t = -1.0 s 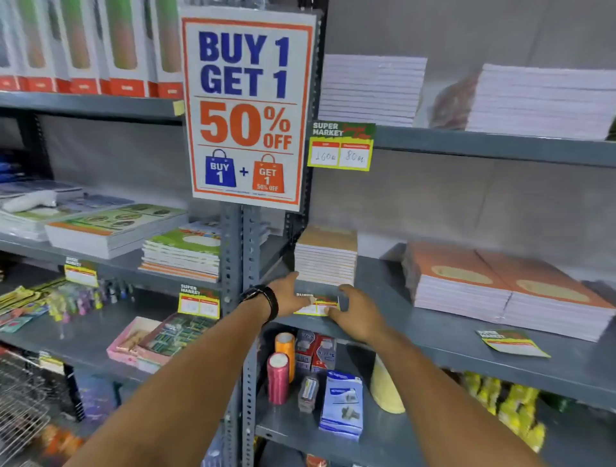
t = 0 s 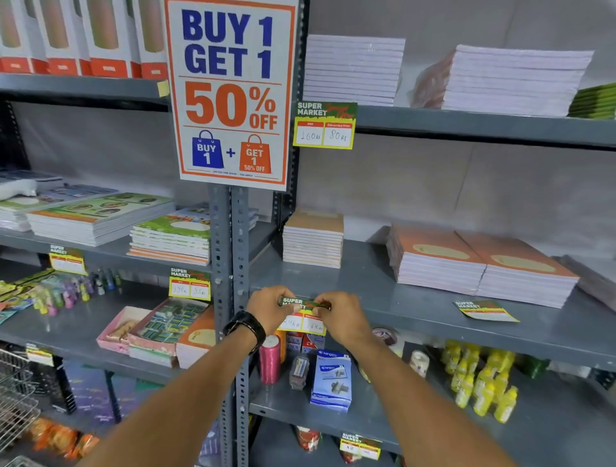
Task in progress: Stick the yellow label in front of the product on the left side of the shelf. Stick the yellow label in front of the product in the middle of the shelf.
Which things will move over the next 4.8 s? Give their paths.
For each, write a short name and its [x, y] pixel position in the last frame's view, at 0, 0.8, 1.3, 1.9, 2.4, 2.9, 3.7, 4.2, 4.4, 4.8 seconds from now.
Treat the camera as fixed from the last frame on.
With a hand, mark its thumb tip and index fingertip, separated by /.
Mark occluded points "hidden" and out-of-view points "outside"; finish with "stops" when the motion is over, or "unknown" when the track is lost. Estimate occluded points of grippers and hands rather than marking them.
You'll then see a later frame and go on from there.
yellow and green price label: [486, 311] [486, 311] [486, 311] [486, 311] [486, 311] [488, 310] [500, 335] [494, 345] [494, 344] [481, 341]
left hand: [299, 308]/[294, 307] [294, 299]/[291, 297] [291, 298]/[284, 287] [273, 295]/[281, 287] [272, 296]/[282, 288] [409, 301]/[400, 289] [495, 329]/[489, 320] [488, 337]/[479, 331] [488, 334]/[477, 329] [470, 332]/[464, 322]
right hand: [314, 309]/[312, 306] [317, 302]/[315, 303] [319, 303]/[320, 293] [320, 333]/[304, 305] [326, 334]/[310, 305] [516, 309]/[517, 305] [515, 329]/[513, 329] [514, 344]/[506, 340] [512, 341]/[509, 341] [501, 359]/[493, 343]

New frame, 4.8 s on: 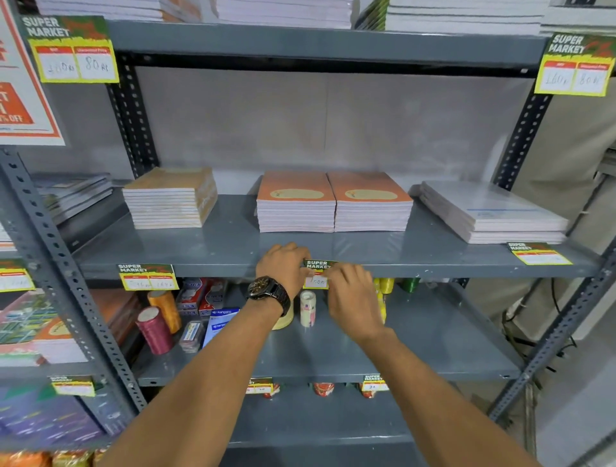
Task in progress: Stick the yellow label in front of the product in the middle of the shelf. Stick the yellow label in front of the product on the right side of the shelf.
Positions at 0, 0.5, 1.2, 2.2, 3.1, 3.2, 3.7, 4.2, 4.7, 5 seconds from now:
yellow and green price label: [539, 254] [539, 254] [539, 254] [539, 253] [550, 257] [549, 266] [541, 283] [543, 281] stops
left hand: [312, 268]/[308, 259] [309, 268]/[306, 262] [310, 273]/[306, 257] [483, 254]/[470, 248] [542, 252]/[536, 245] [539, 259]/[537, 257] [533, 273]/[525, 279] [533, 271]/[521, 279] [536, 272]/[507, 262] [529, 271]/[505, 262]
right hand: [335, 287]/[328, 274] [344, 306]/[328, 274] [363, 320]/[350, 279] [564, 258]/[564, 241] [562, 249]/[562, 241] [563, 258]/[561, 254] [554, 276]/[552, 272] [552, 274]/[557, 273] [559, 288]/[549, 279] [550, 307]/[526, 274]

